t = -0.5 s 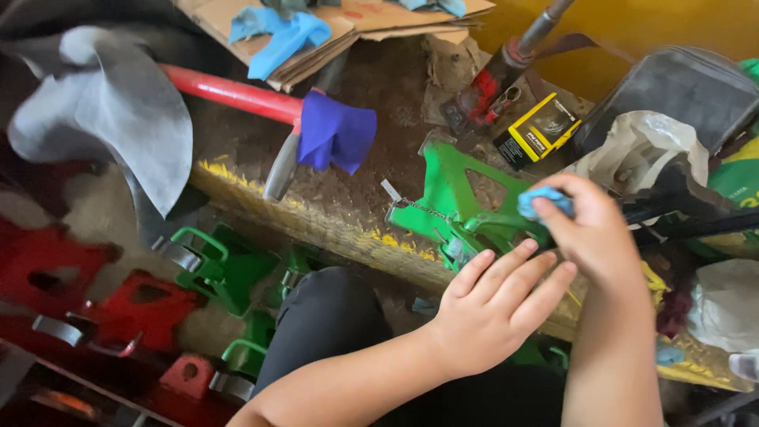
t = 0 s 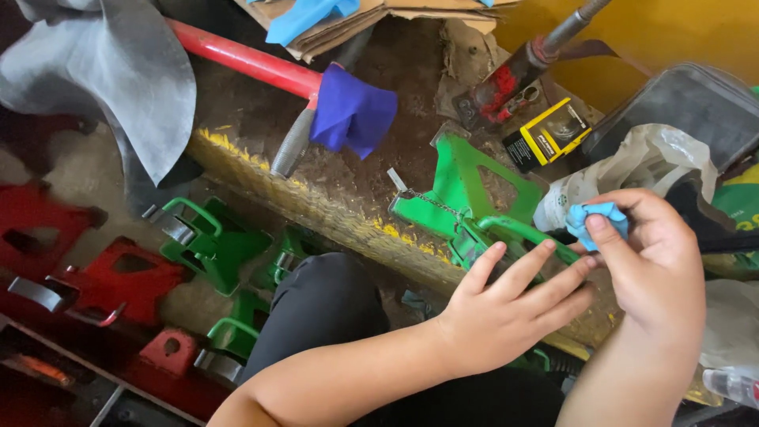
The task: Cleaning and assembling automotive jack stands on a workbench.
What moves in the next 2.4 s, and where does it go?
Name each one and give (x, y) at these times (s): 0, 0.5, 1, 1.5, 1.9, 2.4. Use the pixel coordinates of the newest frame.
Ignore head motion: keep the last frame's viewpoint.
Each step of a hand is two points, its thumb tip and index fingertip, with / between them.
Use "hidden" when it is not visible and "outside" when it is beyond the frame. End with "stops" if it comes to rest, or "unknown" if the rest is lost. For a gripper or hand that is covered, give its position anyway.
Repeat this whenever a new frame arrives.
small light blue cloth: (595, 223) (461, 241) (455, 245) (451, 248) (438, 237) hidden
right hand: (592, 217)/(595, 204) (470, 234)/(465, 227) (478, 238)/(449, 236) (464, 237)/(444, 236) (468, 224)/(472, 219) (463, 201)/(464, 197)

